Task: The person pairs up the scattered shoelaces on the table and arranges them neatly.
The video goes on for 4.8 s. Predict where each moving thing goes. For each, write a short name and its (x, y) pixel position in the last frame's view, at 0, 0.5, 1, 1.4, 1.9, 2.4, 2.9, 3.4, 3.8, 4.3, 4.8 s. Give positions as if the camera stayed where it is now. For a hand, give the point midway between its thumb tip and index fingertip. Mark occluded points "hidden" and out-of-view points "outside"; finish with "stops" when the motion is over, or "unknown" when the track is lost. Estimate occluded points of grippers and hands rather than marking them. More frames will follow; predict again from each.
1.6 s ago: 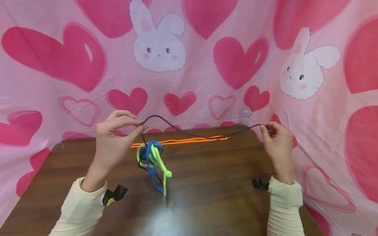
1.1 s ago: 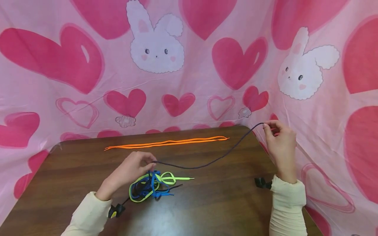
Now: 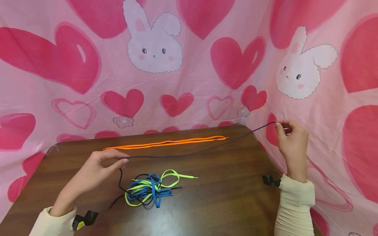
dark navy shoelace: (180, 155) (174, 142) (165, 142) (167, 140) (167, 143) (165, 145) (163, 148) (163, 153) (164, 154) (163, 151) (162, 151)
left hand: (127, 163) (105, 159) (89, 154) (78, 152) (70, 155) (68, 158) (68, 160) (69, 161) (69, 166) (69, 166) (67, 165)
right hand: (279, 122) (273, 124) (271, 125) (266, 127) (265, 130) (262, 132) (258, 136) (256, 140) (252, 144) (251, 145) (250, 141)

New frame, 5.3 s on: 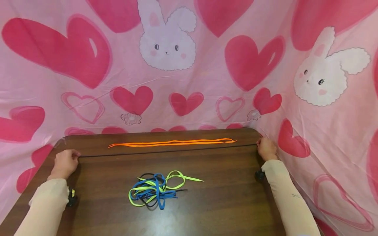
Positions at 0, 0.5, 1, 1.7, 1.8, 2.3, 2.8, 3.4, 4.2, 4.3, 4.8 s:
dark navy shoelace: (156, 181) (156, 181) (156, 181) (156, 181) (156, 181) (156, 181) (168, 192) (165, 190) (180, 162) (180, 162) (183, 162)
tangle of neon green and blue shoelaces: (154, 190) (154, 190) (154, 190) (154, 190) (154, 190) (154, 190) (154, 190) (162, 195) stops
left hand: (74, 159) (75, 159) (76, 160) (91, 155) (104, 156) (157, 160) (174, 162) (189, 154) (178, 176) (176, 177) (168, 182)
right hand: (260, 146) (262, 145) (263, 146) (254, 139) (244, 137) (185, 185) (178, 196) (175, 185) (199, 150) (202, 148) (229, 136)

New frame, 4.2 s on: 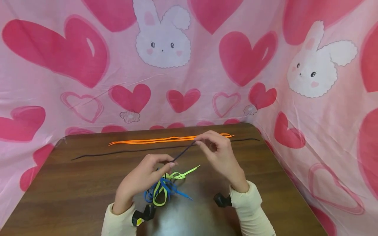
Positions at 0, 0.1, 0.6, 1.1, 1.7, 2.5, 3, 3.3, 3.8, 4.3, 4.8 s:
dark navy shoelace: (178, 156) (178, 156) (181, 156) (178, 158) (174, 161) (178, 157) (180, 143) (180, 140) (190, 157) (187, 162) (185, 153)
tangle of neon green and blue shoelaces: (162, 188) (161, 187) (160, 189) (156, 191) (150, 194) (148, 193) (151, 190) (145, 187) stops
left hand: (177, 168) (174, 170) (167, 175) (151, 179) (137, 180) (151, 165) (152, 141) (144, 150) (140, 173) (147, 162) (149, 152)
right hand: (195, 144) (199, 141) (224, 130) (243, 129) (253, 132) (262, 134) (272, 132) (285, 128) (301, 130) (280, 136) (273, 137)

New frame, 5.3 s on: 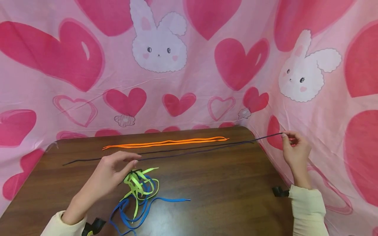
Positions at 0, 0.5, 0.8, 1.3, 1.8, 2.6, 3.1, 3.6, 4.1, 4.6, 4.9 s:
dark navy shoelace: (183, 154) (185, 158) (183, 165) (184, 162) (184, 170) (190, 183) (183, 148) (173, 139) (183, 150) (183, 157) (185, 171)
tangle of neon green and blue shoelaces: (138, 193) (133, 197) (134, 196) (137, 191) (138, 191) (139, 194) (133, 195) (127, 195) (122, 196) (122, 197) (126, 195)
left hand: (136, 162) (120, 177) (122, 173) (131, 163) (137, 162) (144, 175) unknown
right hand: (286, 133) (301, 131) (292, 133) (273, 136) (269, 138) (268, 139) (285, 129) (281, 129) (302, 126) (288, 129) (273, 132)

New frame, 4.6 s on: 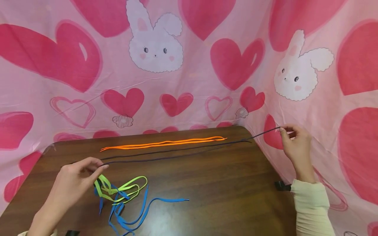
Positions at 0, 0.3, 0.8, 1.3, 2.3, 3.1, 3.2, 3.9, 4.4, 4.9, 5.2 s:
dark navy shoelace: (180, 156) (182, 170) (184, 174) (184, 171) (182, 148) (183, 144) (183, 144) (181, 150) (184, 157) (184, 147) (184, 147)
tangle of neon green and blue shoelaces: (120, 196) (124, 194) (132, 189) (134, 189) (126, 188) (125, 185) (124, 184) (107, 189) (115, 189) (118, 185) (119, 185)
left hand: (102, 170) (119, 163) (135, 163) (132, 165) (100, 161) (90, 155) (89, 152) (81, 153) (101, 164) (100, 156) (99, 156)
right hand: (283, 127) (269, 130) (263, 131) (263, 133) (288, 130) (292, 132) (292, 132) (289, 133) (287, 133) stops

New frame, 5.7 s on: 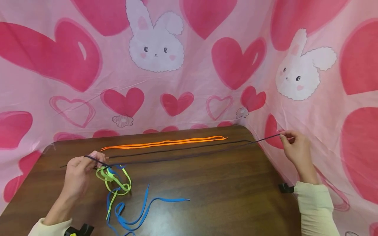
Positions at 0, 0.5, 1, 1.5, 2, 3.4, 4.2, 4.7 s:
dark navy shoelace: (183, 157) (178, 162) (177, 165) (171, 173) (188, 172) (191, 178) (179, 150) (169, 148)
tangle of neon green and blue shoelaces: (118, 187) (115, 196) (123, 198) (126, 197) (131, 196) (136, 198) (131, 199) (131, 199)
left hand: (93, 161) (87, 168) (84, 169) (32, 162) (111, 168) (157, 180) (107, 169) (87, 163)
right hand: (283, 135) (287, 135) (286, 135) (298, 138) (283, 131) (273, 119) (278, 128) (269, 133)

